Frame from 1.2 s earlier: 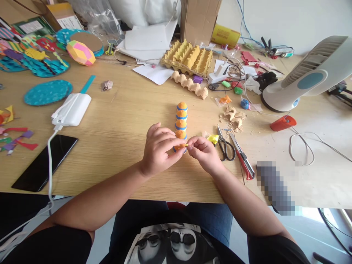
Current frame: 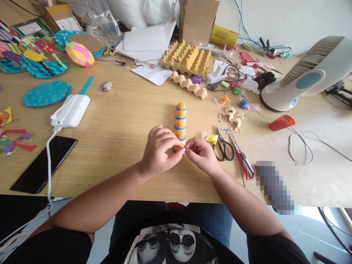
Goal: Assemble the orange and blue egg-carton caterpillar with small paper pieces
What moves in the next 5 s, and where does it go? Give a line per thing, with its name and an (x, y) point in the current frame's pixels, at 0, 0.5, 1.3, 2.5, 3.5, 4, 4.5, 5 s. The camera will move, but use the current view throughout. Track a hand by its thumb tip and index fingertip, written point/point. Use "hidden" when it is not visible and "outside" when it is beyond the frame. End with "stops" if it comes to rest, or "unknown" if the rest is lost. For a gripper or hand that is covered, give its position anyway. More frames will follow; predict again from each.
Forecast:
left hand: (183, 148)/(181, 149) (182, 144)/(181, 148) (184, 146)/(183, 149) (182, 143)/(183, 147) (185, 160)/(187, 160) (174, 172)/(174, 173) (174, 173)/(174, 176) (179, 138)/(177, 139)
right hand: (183, 150)/(186, 150) (188, 145)/(190, 146) (187, 145)/(187, 152) (187, 145)/(188, 147) (204, 131)/(202, 138) (201, 133)/(201, 141) (201, 132)/(200, 141) (193, 138)/(193, 144)

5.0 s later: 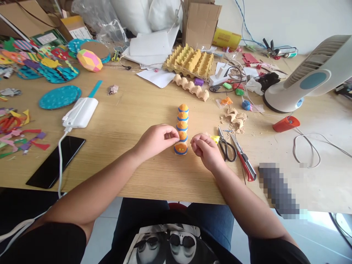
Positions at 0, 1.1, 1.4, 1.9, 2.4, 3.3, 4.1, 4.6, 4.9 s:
left hand: (180, 139)/(179, 140) (179, 134)/(180, 133) (179, 137)/(184, 136) (180, 137)/(182, 137) (180, 136)/(182, 137) (180, 136)/(182, 137) (181, 136)/(178, 136) (183, 137)/(176, 140) (179, 131)/(175, 136)
right hand: (194, 138)/(194, 144) (191, 139)/(190, 145) (190, 141)/(185, 136) (187, 145)/(183, 133) stops

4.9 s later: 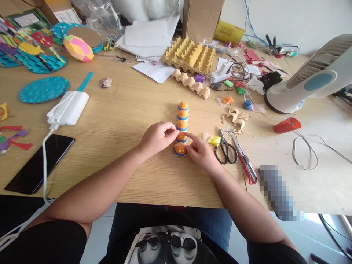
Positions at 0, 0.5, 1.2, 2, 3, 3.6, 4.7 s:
left hand: (179, 131)/(175, 136) (181, 134)/(177, 137) (178, 131)/(179, 132) (190, 153)/(191, 151) (186, 147)/(185, 145) (188, 148)/(191, 143) (187, 147)/(188, 143)
right hand: (187, 147)/(183, 133) (187, 147)/(183, 133) (212, 127)/(198, 127) (210, 132)/(181, 130) (191, 146)/(185, 149) (189, 143)/(188, 148) (190, 145)/(191, 148)

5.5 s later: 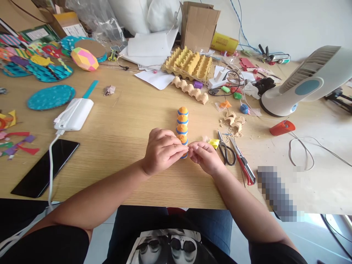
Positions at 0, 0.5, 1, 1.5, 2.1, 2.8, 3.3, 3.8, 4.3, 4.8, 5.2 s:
left hand: (185, 148)/(186, 148) (185, 148)/(191, 143) (186, 147)/(189, 141) (187, 149)/(189, 148) (186, 148)/(188, 146) (185, 147)/(187, 147) (187, 149)/(189, 147) (186, 149)/(188, 145) (186, 149)/(186, 149) (185, 149)/(185, 151) (185, 149)/(183, 151)
right hand: (193, 145)/(189, 153) (192, 144)/(192, 148) (193, 142)/(192, 148) (191, 145)/(190, 156) (190, 147)/(188, 152) (189, 148)/(189, 150) (189, 149)/(190, 152) (189, 149)/(188, 150) (198, 140)/(191, 145) (194, 144)/(188, 151) (192, 146)/(185, 148)

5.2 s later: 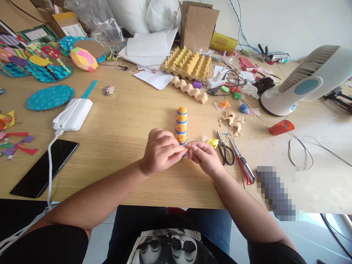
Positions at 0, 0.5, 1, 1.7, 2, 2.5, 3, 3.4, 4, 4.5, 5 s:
small yellow craft strip: (188, 148) (188, 148) (188, 147) (187, 150) (187, 147) (190, 134) (188, 136) (186, 134) (190, 141) stops
left hand: (184, 149)/(182, 151) (185, 149)/(189, 147) (185, 148)/(187, 147) (185, 151)/(189, 149) (185, 148)/(190, 146) (187, 135)/(191, 131) (186, 138)/(189, 136) (183, 136)/(186, 134) (185, 140)/(191, 139) (186, 139)/(188, 139) (186, 139)/(189, 136)
right hand: (191, 146)/(184, 148) (187, 150)/(184, 152) (190, 147)/(186, 152) (188, 151)/(186, 154) (188, 148)/(185, 152) (192, 131)/(189, 139) (190, 136)/(188, 142) (187, 132)/(185, 140) (189, 141)/(188, 144) (190, 137)/(190, 142) (191, 137)/(190, 143)

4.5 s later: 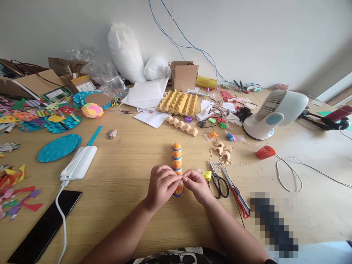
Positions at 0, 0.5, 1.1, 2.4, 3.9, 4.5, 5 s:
right hand: (183, 177)/(184, 180) (184, 176)/(184, 180) (186, 175)/(187, 178) (183, 176)/(183, 179) (184, 176)/(182, 178) (182, 175)/(182, 185) (184, 175)/(184, 189)

